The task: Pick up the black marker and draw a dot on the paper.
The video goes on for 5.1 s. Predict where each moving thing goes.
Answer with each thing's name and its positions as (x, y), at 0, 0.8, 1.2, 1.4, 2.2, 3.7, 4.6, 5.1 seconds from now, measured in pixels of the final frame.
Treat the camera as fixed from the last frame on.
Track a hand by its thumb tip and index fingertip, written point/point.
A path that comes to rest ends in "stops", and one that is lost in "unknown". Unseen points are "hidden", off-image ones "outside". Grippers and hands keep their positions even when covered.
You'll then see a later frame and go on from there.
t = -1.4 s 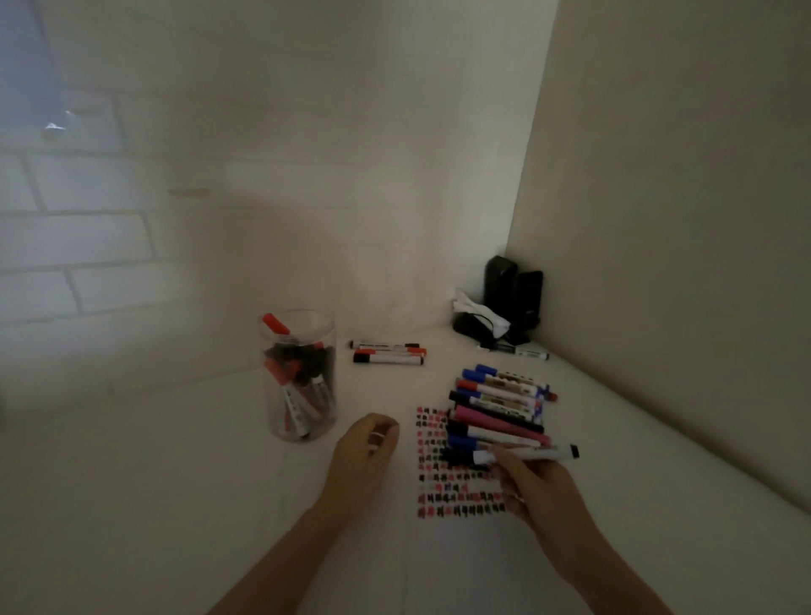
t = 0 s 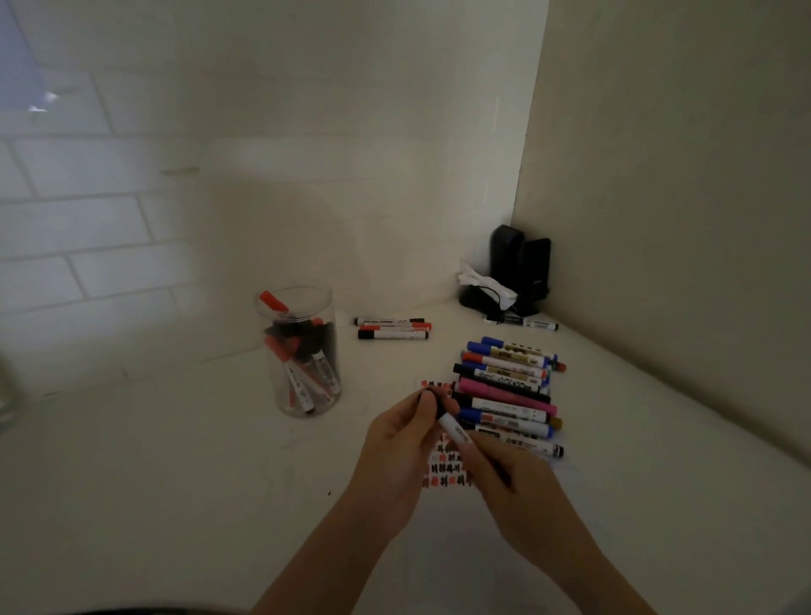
white marker with black cap: (459, 434) (578, 390) (587, 430) (590, 432) (583, 437) (530, 423) (479, 412) (472, 413)
left hand: (425, 394)/(454, 404) (453, 435)/(454, 421) (445, 439)/(444, 424) (444, 438)/(443, 424) (443, 438)/(440, 422) (415, 419)/(416, 408) (416, 416)/(417, 408) (411, 413)/(412, 405)
right hand: (462, 444)/(446, 445) (556, 429)/(542, 414) (555, 434)/(548, 446) (542, 441)/(549, 439) (540, 448)/(549, 446) (492, 416)/(482, 435) (445, 400)/(443, 413) (429, 400)/(427, 417)

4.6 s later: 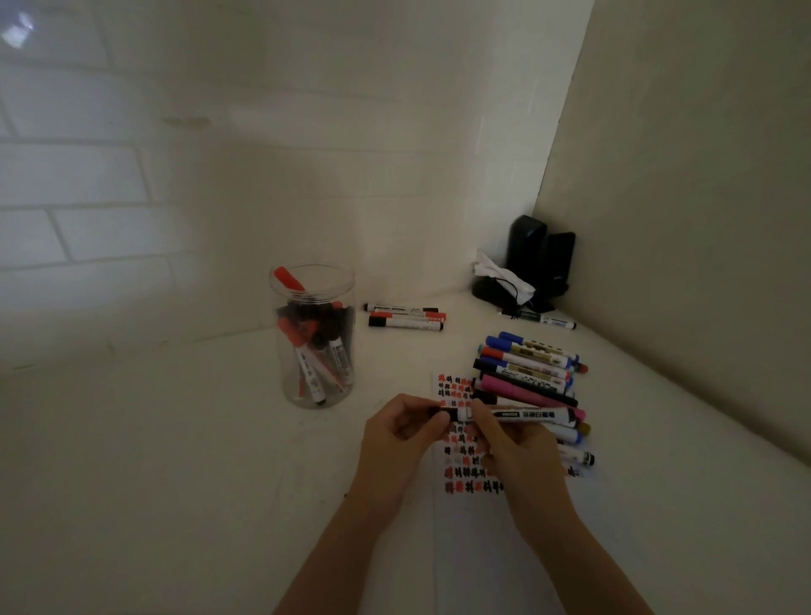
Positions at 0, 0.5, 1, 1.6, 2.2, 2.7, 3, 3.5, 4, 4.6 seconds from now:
white marker with black cap: (507, 413) (501, 415) (471, 427) (424, 453) (261, 215) (303, 285) stops
white marker with black cap: (405, 323) (405, 323) (405, 323) (405, 323) (405, 323) (405, 323) (405, 323) (405, 352) (520, 391) (565, 426)
left hand: (444, 416)/(444, 407) (440, 412)/(439, 403) (393, 428)/(395, 424) (370, 426)/(368, 409) (238, 180)/(214, 148) (395, 304)/(396, 303) (400, 387)/(396, 383) (394, 389)/(393, 388) (406, 390)/(404, 386) (532, 440)/(530, 428)
right hand: (477, 400)/(471, 414) (462, 400)/(458, 418) (506, 424)/(493, 413) (455, 467)/(448, 473) (397, 382)/(396, 366) (436, 359)/(429, 351) (429, 344)/(423, 314) (416, 350)/(424, 338) (529, 392)/(529, 403) (534, 414)/(521, 449)

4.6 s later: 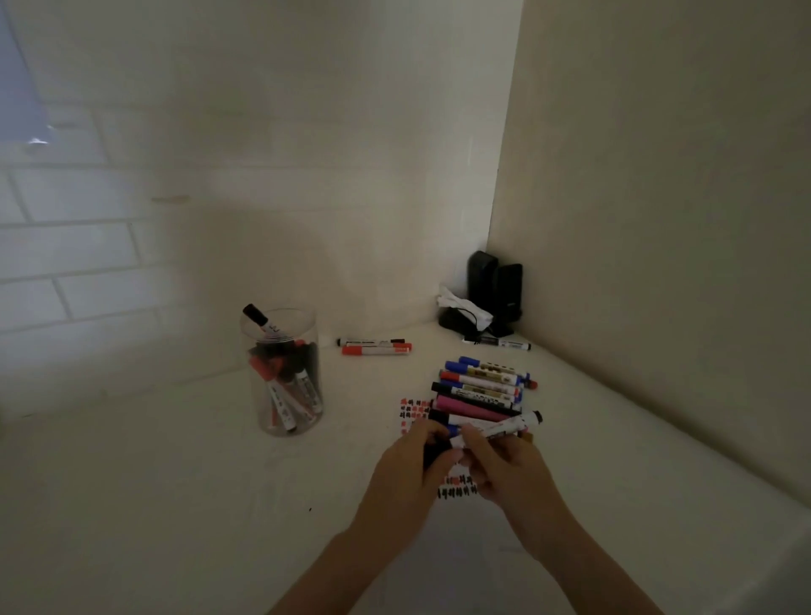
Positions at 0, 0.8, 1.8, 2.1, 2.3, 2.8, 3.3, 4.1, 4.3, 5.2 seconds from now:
white marker with black cap: (488, 431) (456, 441) (531, 469) (548, 432) (554, 429) (564, 456) (547, 442) (542, 440) (545, 443) (479, 431)
left hand: (459, 444)/(460, 435) (414, 445)/(423, 449) (421, 447)/(424, 435) (418, 450)/(419, 440) (418, 453)/(417, 439) (420, 455)/(418, 440) (417, 453)/(415, 437) (418, 453)/(416, 438) (418, 453)/(416, 437) (395, 442)/(399, 430)
right hand: (461, 422)/(454, 454) (483, 442)/(466, 449) (536, 444)/(515, 416) (520, 446)/(512, 435) (535, 435)/(522, 445) (528, 460)/(527, 452) (519, 463)/(518, 455) (515, 465)/(516, 460) (515, 466)/(516, 460) (462, 424)/(445, 442)

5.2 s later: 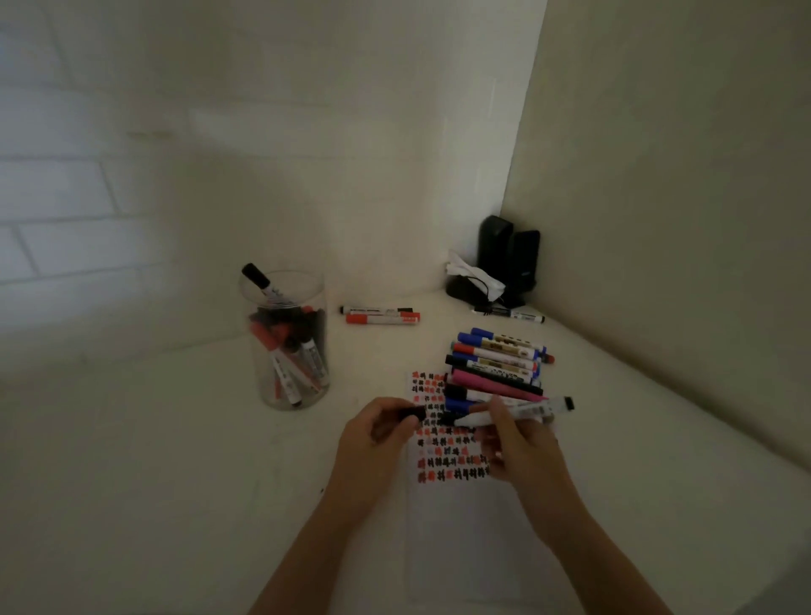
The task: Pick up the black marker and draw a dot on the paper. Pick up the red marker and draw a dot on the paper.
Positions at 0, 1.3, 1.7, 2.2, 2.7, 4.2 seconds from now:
white marker with black cap: (513, 411) (463, 421) (510, 360) hidden hidden (493, 368)
white marker with red cap: (381, 318) (381, 318) (381, 318) (381, 318) (403, 321) (510, 420)
white marker with red cap: (385, 314) (385, 314) (385, 314) (385, 314) (403, 317) (385, 388)
slim white marker with black ends: (376, 309) (376, 309) (376, 309) (376, 309) (384, 310) (373, 384)
left hand: (413, 419)/(418, 406) (413, 419)/(419, 401) (405, 414)/(409, 397) (391, 352)/(396, 334) (395, 317)/(386, 298) (380, 399)/(374, 370)
right hand: (490, 402)/(470, 420) (488, 412)/(482, 419) (531, 361)/(530, 355) (449, 354)/(440, 352) (428, 342)/(420, 343) (533, 400)/(517, 417)

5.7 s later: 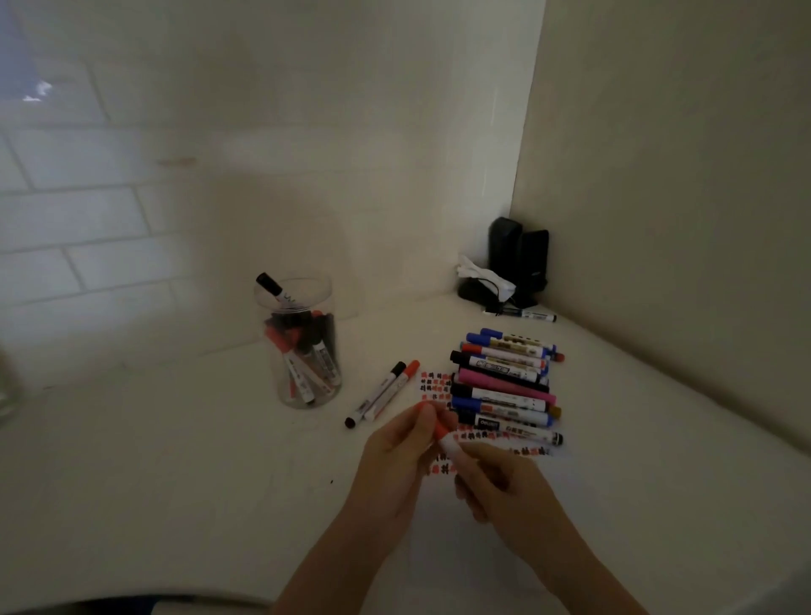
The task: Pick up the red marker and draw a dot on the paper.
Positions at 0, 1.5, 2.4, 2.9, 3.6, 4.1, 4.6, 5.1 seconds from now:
white marker with red cap: (456, 450) (586, 426) (580, 427) (582, 428) (562, 412) (484, 410) (475, 409) (462, 410)
left hand: (424, 407)/(452, 417) (447, 419)/(448, 413) (447, 419)/(448, 416) (447, 420)/(446, 415) (430, 413)/(434, 399) (422, 408)/(433, 408) (428, 413)/(438, 414) (420, 413)/(426, 399)
right hand: (449, 445)/(439, 457) (552, 435)/(556, 434) (547, 439)/(550, 437) (549, 437)/(551, 436) (537, 405)/(521, 425) (471, 399)/(465, 406) (452, 403)/(454, 410) (483, 399)/(469, 412)

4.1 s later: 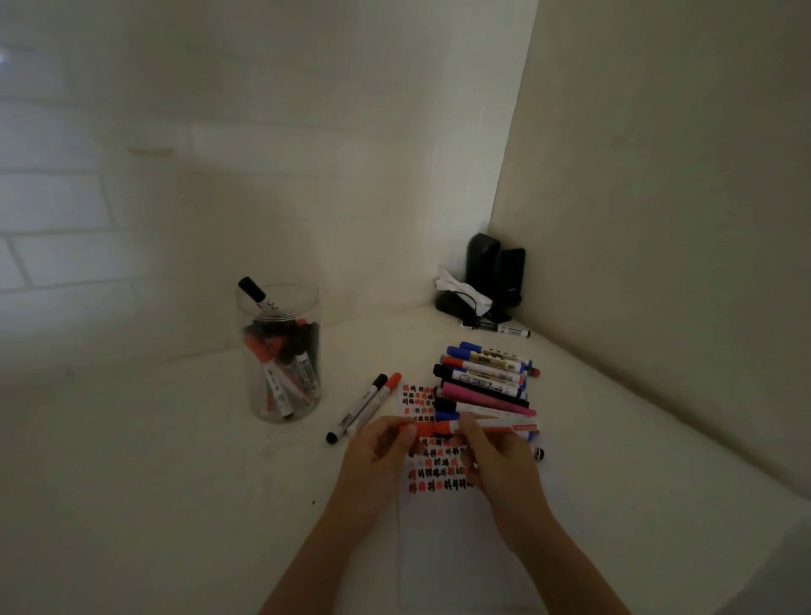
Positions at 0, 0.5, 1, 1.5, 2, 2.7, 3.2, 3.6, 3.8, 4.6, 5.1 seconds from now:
white marker with red cap: (476, 426) (468, 425) (455, 425) (499, 364) (468, 365) (485, 372) stops
white marker with red cap: (374, 404) (374, 404) (374, 404) (374, 404) (374, 404) (383, 398) (445, 420) (492, 428) (487, 430) (440, 460) (496, 488)
left hand: (412, 423)/(422, 423) (418, 429)/(427, 429) (409, 428)/(415, 413) (409, 431)/(409, 411) (407, 432)/(416, 419) (384, 407)/(379, 381) (452, 415)/(441, 421) (447, 436)/(440, 426) (455, 438)/(455, 427) (413, 416)/(442, 425) (341, 388)/(357, 391)
right hand: (461, 414)/(454, 421) (443, 418)/(442, 425) (475, 414)/(459, 428) (519, 367)/(518, 363) (468, 367)/(457, 356) (470, 436)/(459, 424) (449, 436)/(441, 394) (481, 418)/(467, 442) (468, 422)/(460, 443) (437, 454)/(426, 479) (490, 476)/(481, 494)

